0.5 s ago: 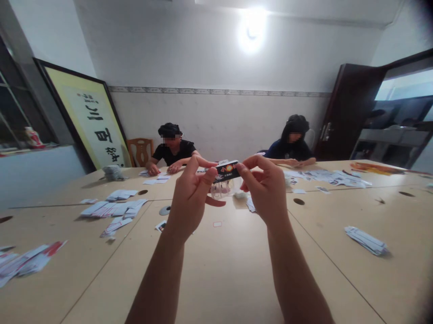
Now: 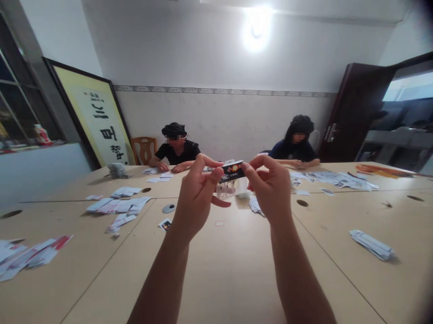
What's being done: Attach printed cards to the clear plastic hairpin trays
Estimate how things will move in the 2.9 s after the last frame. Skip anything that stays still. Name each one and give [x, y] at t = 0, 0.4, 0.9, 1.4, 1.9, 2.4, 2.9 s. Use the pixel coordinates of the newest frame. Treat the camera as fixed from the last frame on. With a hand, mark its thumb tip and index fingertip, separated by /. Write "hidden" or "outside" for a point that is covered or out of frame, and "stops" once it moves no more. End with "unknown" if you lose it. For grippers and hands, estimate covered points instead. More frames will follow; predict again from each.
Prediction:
clear plastic hairpin tray with printed card: [231, 182] [232, 184] [210, 177] [190, 181] [189, 195] stops
left hand: [229, 168]/[220, 172] [227, 168]/[223, 172] [210, 176]/[207, 165] [191, 177]/[191, 172] [187, 184]/[183, 185] [185, 188]/[180, 187] [146, 174]/[144, 174]
right hand: [243, 164]/[250, 175] [243, 166]/[247, 171] [220, 173]/[221, 168] [237, 168]/[236, 164] [286, 152]/[281, 154] [292, 151]/[288, 153] [207, 183]/[209, 187]

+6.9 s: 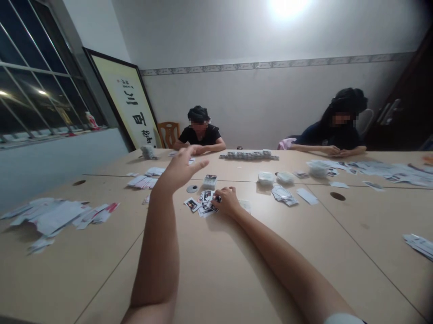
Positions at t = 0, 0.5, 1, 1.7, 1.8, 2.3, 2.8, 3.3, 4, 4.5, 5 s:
black printed sticker card: [216, 198] [219, 175] [213, 193] [220, 178] [221, 173] [215, 165] [214, 161] [212, 163] [219, 161] [220, 159] [223, 159]
left hand: [209, 160]/[203, 148] [213, 171]/[206, 164] [210, 186]/[209, 175] [212, 184]/[209, 183] [213, 175]/[210, 178] [216, 172]/[209, 178] [214, 172]/[209, 176] [209, 160]/[206, 143] [219, 163]/[220, 153] [226, 165]/[224, 150] [230, 164]/[228, 153]
right hand: [211, 201]/[215, 196] [220, 174]/[220, 178] [213, 181]/[215, 182] [221, 175]/[222, 177] [222, 174]/[223, 177] [221, 170]/[218, 174] [225, 163]/[224, 167] [219, 168]/[213, 166] [214, 167]/[219, 167] [224, 162]/[222, 168] [229, 162]/[227, 164]

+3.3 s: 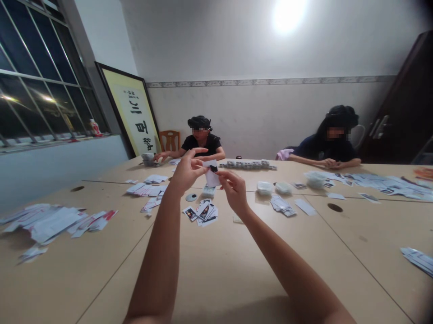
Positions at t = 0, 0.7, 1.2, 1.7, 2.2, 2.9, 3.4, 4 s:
black printed sticker card: [213, 172] [220, 170] [221, 168] [225, 169] [228, 168] [229, 167] stops
left hand: [211, 169]/[209, 153] [220, 172]/[222, 163] [227, 175]/[225, 161] [231, 174]/[229, 163] [230, 171]/[229, 160] stops
right hand: [220, 177]/[214, 175] [215, 176]/[220, 177] [225, 172]/[223, 177] [230, 172]/[228, 174] [233, 170]/[230, 171] [235, 169]/[232, 170] [236, 169]/[233, 171] [238, 169]/[236, 170]

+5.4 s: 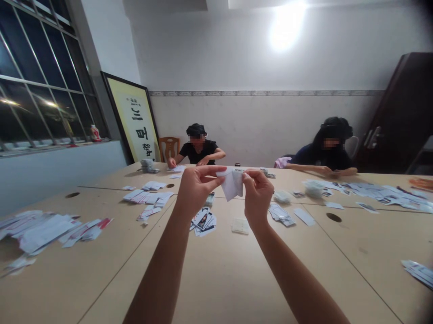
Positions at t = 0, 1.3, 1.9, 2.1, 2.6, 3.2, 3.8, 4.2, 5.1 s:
white sticker backing paper: [231, 187] [227, 179] [227, 180] [224, 178] [225, 177] [226, 176] [225, 173] [222, 170] [227, 176]
left hand: [229, 179]/[227, 168] [226, 176]/[224, 164] [224, 174]/[223, 163] [221, 174]/[222, 163] [221, 173]/[226, 165] [222, 173]/[226, 171] [220, 172]/[222, 168] [217, 169]/[218, 165] [216, 168]/[214, 159]
right hand: [245, 174]/[242, 178] [246, 174]/[245, 178] [245, 173]/[248, 181] [242, 173]/[246, 179] [242, 174]/[248, 174] [242, 175]/[250, 172] [246, 175]/[255, 172] [247, 172]/[253, 171] [236, 177]/[237, 185]

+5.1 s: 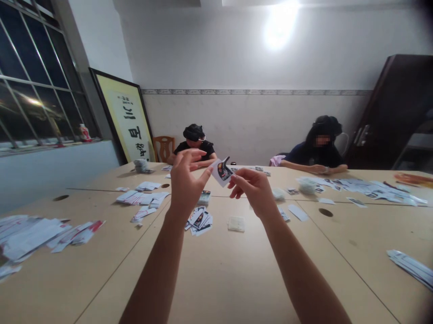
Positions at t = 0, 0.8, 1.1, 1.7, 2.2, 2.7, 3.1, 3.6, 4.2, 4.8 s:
black printed sticker card: [225, 169] [225, 172] [221, 171] [222, 172] [218, 173] [216, 172] [210, 170] [206, 167] [206, 167] [213, 165]
white sticker backing paper: [221, 175] [225, 186] [225, 186] [224, 185] [223, 185] [222, 185] [219, 184] [218, 184] [223, 190] [247, 203]
left hand: [210, 167]/[208, 158] [230, 184]/[228, 180] [224, 178]/[223, 180] [219, 175]/[220, 179] [215, 170]/[213, 174] [213, 167]/[207, 174] [205, 162]/[200, 169] [201, 158]/[195, 164] [202, 155]/[193, 162] [211, 156]/[200, 160]
right hand: [230, 176]/[231, 184] [229, 181]/[232, 187] [230, 181]/[231, 188] [230, 182]/[230, 189] [229, 182]/[230, 189] [228, 184]/[229, 190] [227, 184]/[229, 190] [230, 184]/[232, 190] [237, 193]/[239, 200] [255, 205]/[258, 212]

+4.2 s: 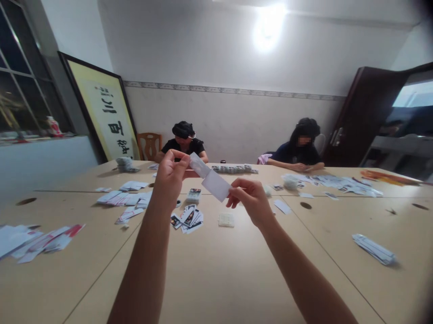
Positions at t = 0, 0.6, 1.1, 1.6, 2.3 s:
black printed sticker card: [199, 166] [204, 164] [217, 170] [223, 186] [227, 169]
white sticker backing paper: [216, 186] [242, 201] [272, 204] [288, 205] [288, 205]
left hand: [195, 154]/[185, 161] [203, 155]/[192, 159] [215, 164]/[210, 165] [222, 176]/[216, 172] [218, 168]/[216, 166]
right hand: [228, 190]/[230, 196] [244, 201]/[247, 208] unknown

